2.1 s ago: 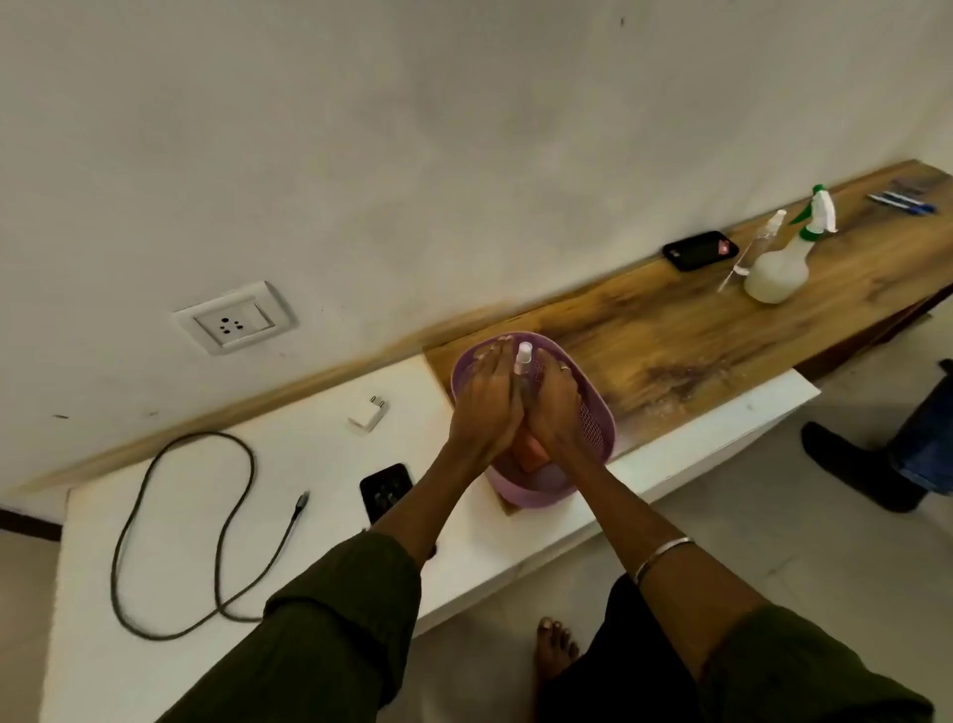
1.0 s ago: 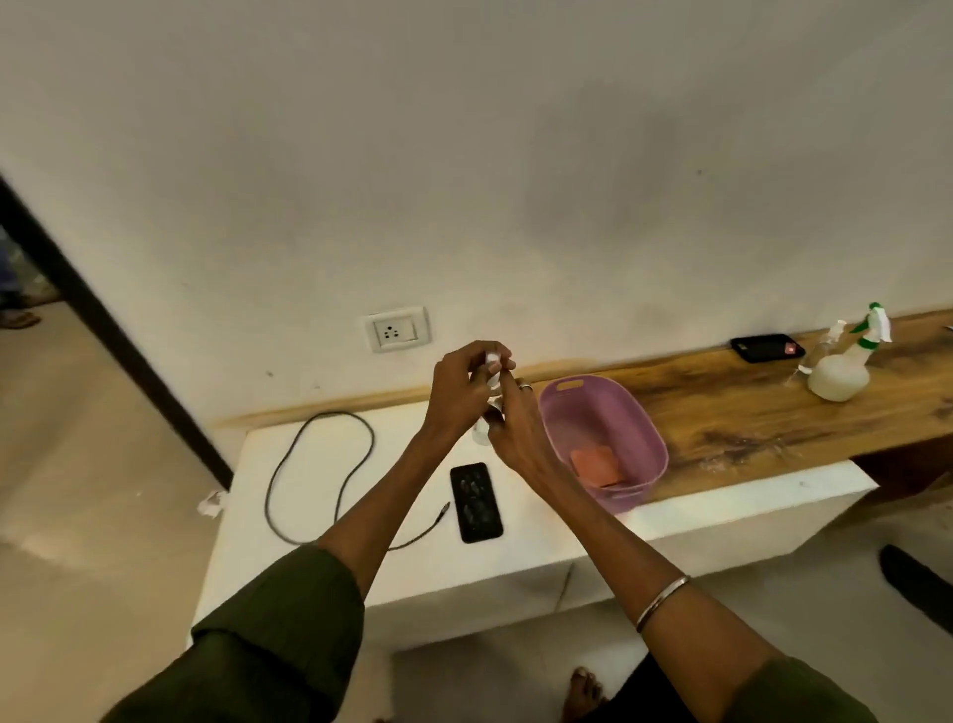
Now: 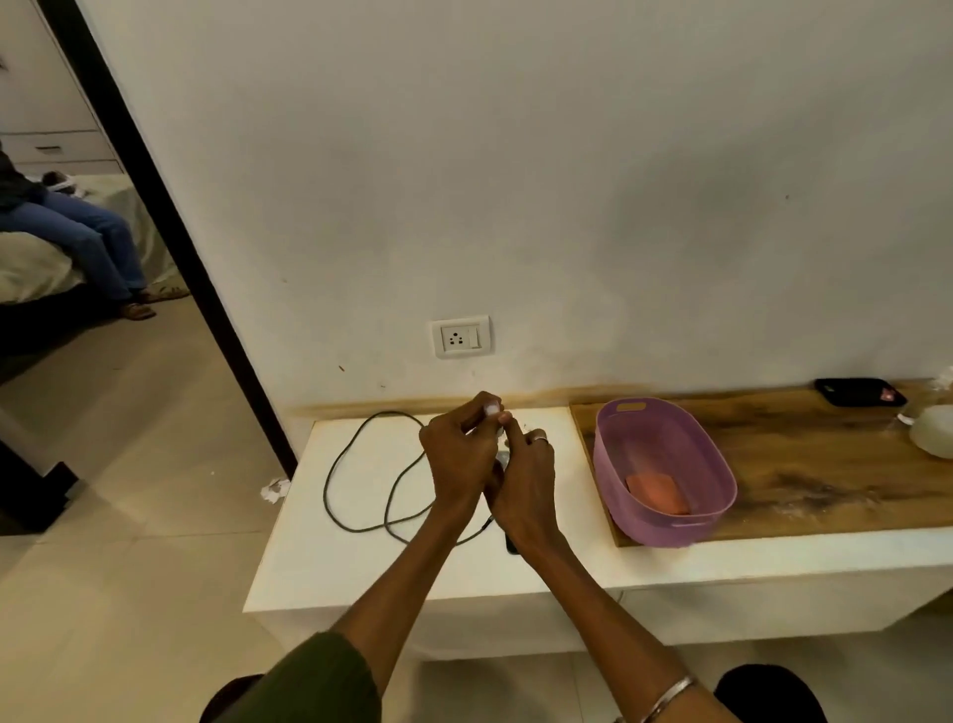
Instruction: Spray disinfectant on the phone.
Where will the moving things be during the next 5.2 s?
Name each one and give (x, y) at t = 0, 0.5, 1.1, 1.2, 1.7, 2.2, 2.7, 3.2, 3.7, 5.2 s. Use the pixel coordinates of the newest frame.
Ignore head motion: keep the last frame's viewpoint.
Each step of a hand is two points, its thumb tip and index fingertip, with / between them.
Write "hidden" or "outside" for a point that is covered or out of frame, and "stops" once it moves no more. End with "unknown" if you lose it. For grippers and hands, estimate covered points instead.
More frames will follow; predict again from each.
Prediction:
small clear spray bottle: (499, 450) (528, 470) (544, 476) (544, 477) (568, 484) (573, 504) (586, 521) (594, 518) (575, 514) (498, 462)
small clear bottle cap: (491, 410) (470, 439) (460, 501) (456, 502) hidden hidden hidden hidden (458, 502) (492, 432)
left hand: (498, 408)/(501, 413) (481, 438)/(474, 438) (466, 509)/(457, 496) (465, 510)/(455, 495) (527, 530)/(496, 470) (524, 553)/(508, 472) (524, 553)/(506, 472) (519, 541)/(492, 461) (458, 513)/(461, 497) (490, 433)/(499, 424)
right hand: (489, 464)/(501, 432) (514, 473)/(530, 447) (538, 472)/(555, 438) (538, 470)/(558, 433) (552, 475)/(560, 445) (559, 495)/(573, 466) (567, 515)/(585, 486) (573, 515)/(599, 493) (559, 514)/(576, 482) (492, 455)/(487, 450)

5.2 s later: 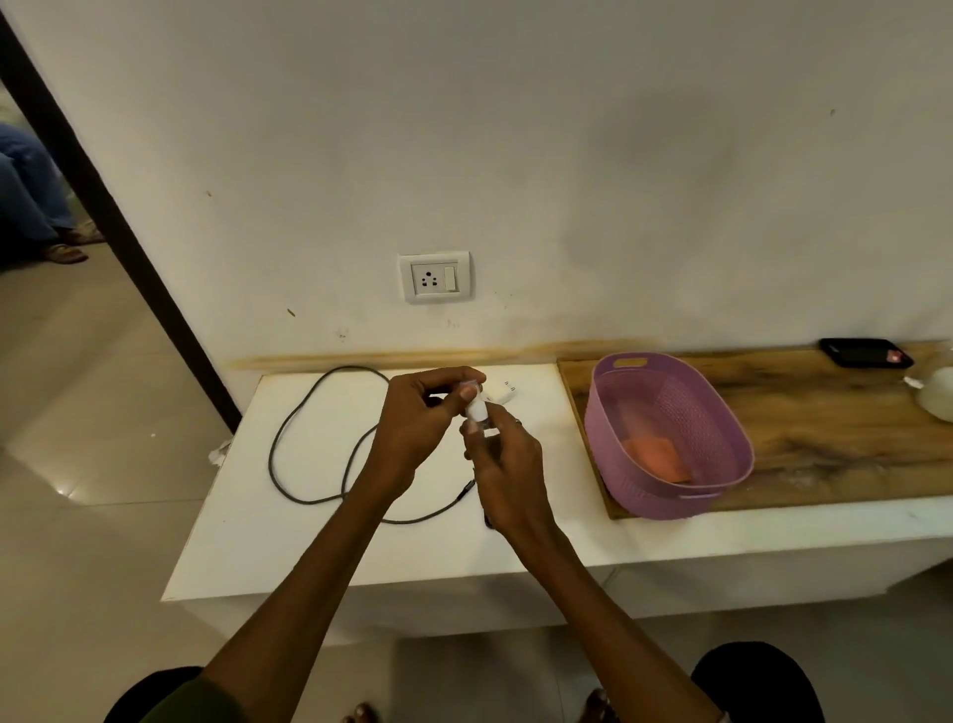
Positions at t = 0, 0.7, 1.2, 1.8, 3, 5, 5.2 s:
small clear spray bottle: (479, 425) (479, 456) (476, 456) (499, 449) (614, 342) (629, 389) (629, 389)
small clear bottle cap: (472, 388) (468, 371) (474, 376) (494, 376) (638, 295) (649, 357) (649, 357)
left hand: (469, 389)/(481, 378) (471, 362)/(471, 358) (474, 363)/(494, 371) (487, 372)/(499, 362) (508, 420)/(511, 404) (500, 531)/(484, 432) (503, 531)/(483, 428)
right hand: (471, 416)/(466, 410) (468, 396)/(459, 393) (474, 385)/(454, 390) (492, 399)/(480, 390) (625, 310)/(618, 307) (635, 443)/(644, 435) (664, 430)/(669, 431)

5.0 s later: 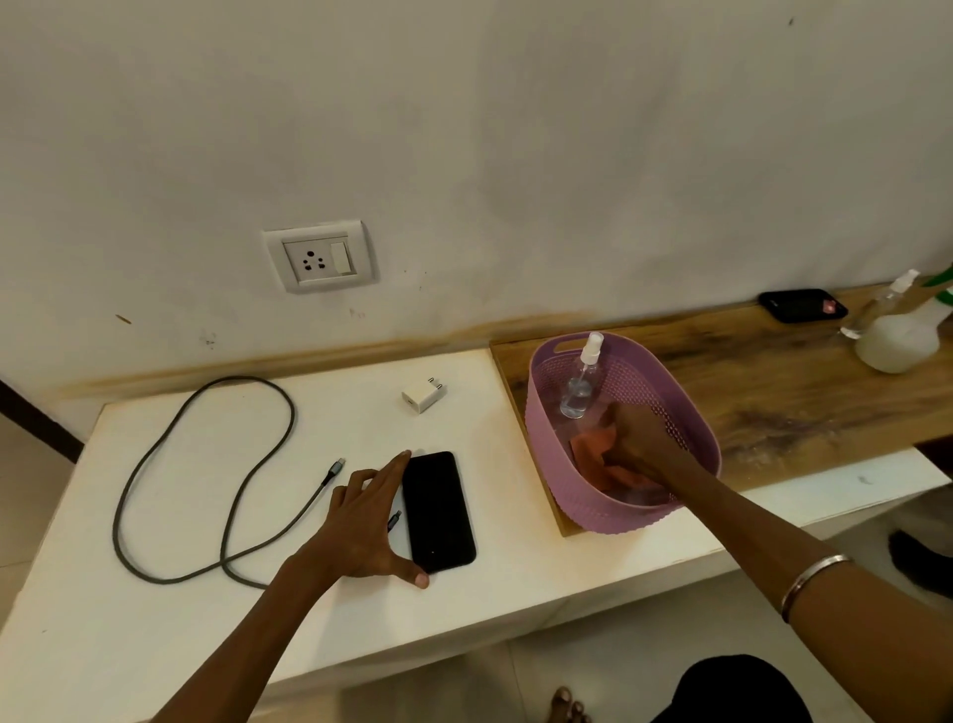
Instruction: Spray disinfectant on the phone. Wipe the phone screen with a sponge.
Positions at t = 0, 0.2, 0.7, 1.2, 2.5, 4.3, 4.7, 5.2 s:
flat orange sponge: (603, 455) (613, 452) (557, 332) (453, 405) (424, 469) (435, 496) (460, 477) (450, 499)
left hand: (431, 583)/(405, 451) (435, 583)/(403, 447) (436, 583)/(395, 441) (434, 578)/(392, 438) (434, 575)/(383, 437) (429, 580)/(406, 456) stops
right hand: (585, 445)/(594, 430) (617, 427)/(622, 425) (567, 343)/(576, 322) (479, 428)/(451, 396) (421, 491)/(430, 462) (412, 557)/(405, 491) (424, 489)/(463, 477) (425, 515)/(463, 478)

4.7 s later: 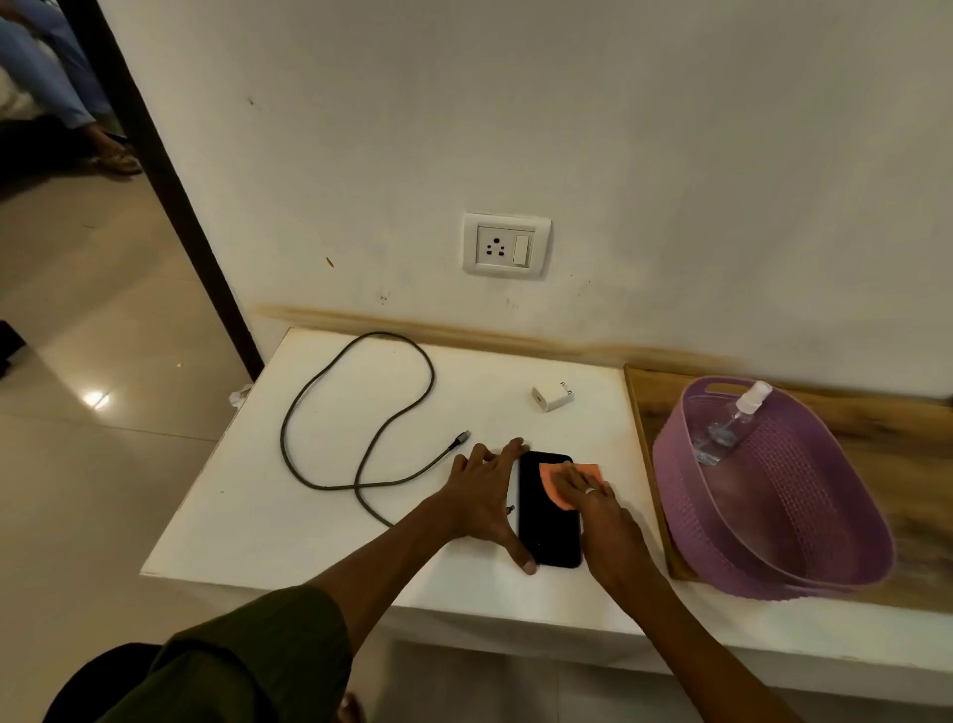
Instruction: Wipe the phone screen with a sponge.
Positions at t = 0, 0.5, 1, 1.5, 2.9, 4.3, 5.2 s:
flat orange sponge: (569, 484) (553, 502) (552, 526) (553, 532) (569, 551) (563, 572) (546, 544)
right hand: (542, 483)/(574, 485) (535, 508)/(573, 486) (540, 574)/(529, 503) (548, 568)/(546, 503) (569, 600)/(578, 535) (557, 598)/(550, 548) (534, 582)/(534, 503)

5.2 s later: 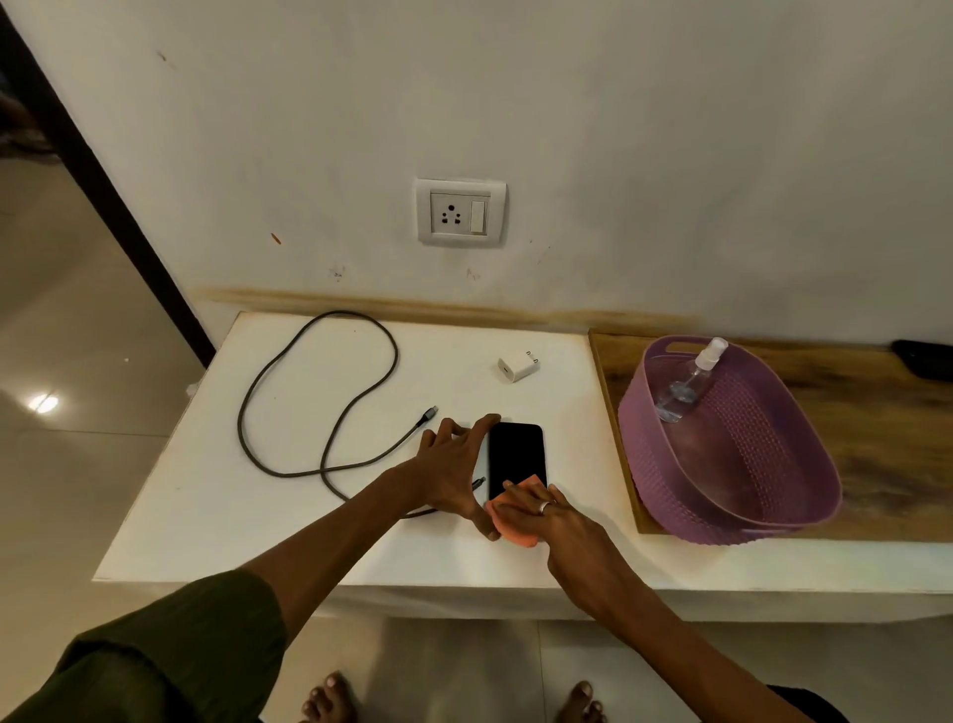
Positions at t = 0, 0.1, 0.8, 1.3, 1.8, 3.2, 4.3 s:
flat orange sponge: (518, 511) (516, 502) (509, 439) (537, 435) (539, 532) (519, 444) (519, 501)
right hand: (508, 549)/(504, 472) (499, 533)/(501, 458) (497, 440)/(508, 432) (521, 430)/(540, 424) (540, 589)/(528, 512) (486, 480)/(506, 460) (520, 562)/(507, 494)

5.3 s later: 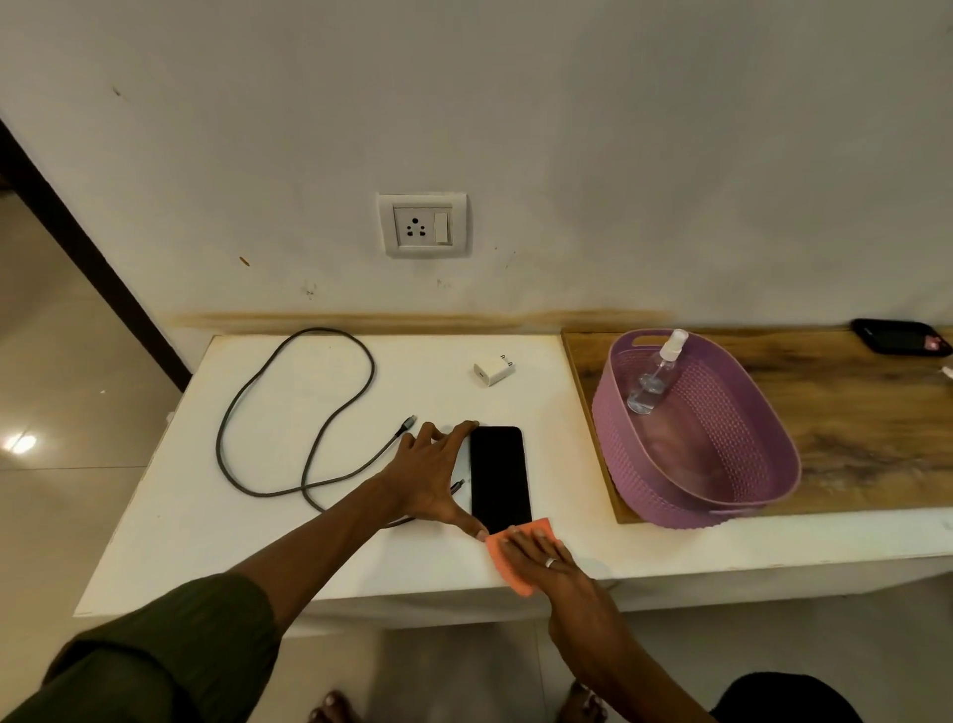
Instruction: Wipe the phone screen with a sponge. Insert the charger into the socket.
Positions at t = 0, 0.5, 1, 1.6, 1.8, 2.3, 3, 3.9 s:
flat orange sponge: (521, 555) (517, 455) (516, 426) (721, 351) (691, 403) (665, 451) (678, 460) hidden
left hand: (490, 535)/(477, 423) (490, 535)/(476, 421) (490, 533)/(476, 420) (493, 536)/(477, 411) (489, 538)/(478, 410) (489, 539)/(474, 411) (488, 533)/(474, 406) (408, 435)/(392, 410)
right hand: (525, 595)/(510, 531) (494, 514)/(519, 457) (525, 447)/(511, 412) (743, 376)/(708, 346) (713, 416)/(685, 399) (662, 446)/(672, 440) (695, 451)/(671, 421) (515, 382)/(494, 351)

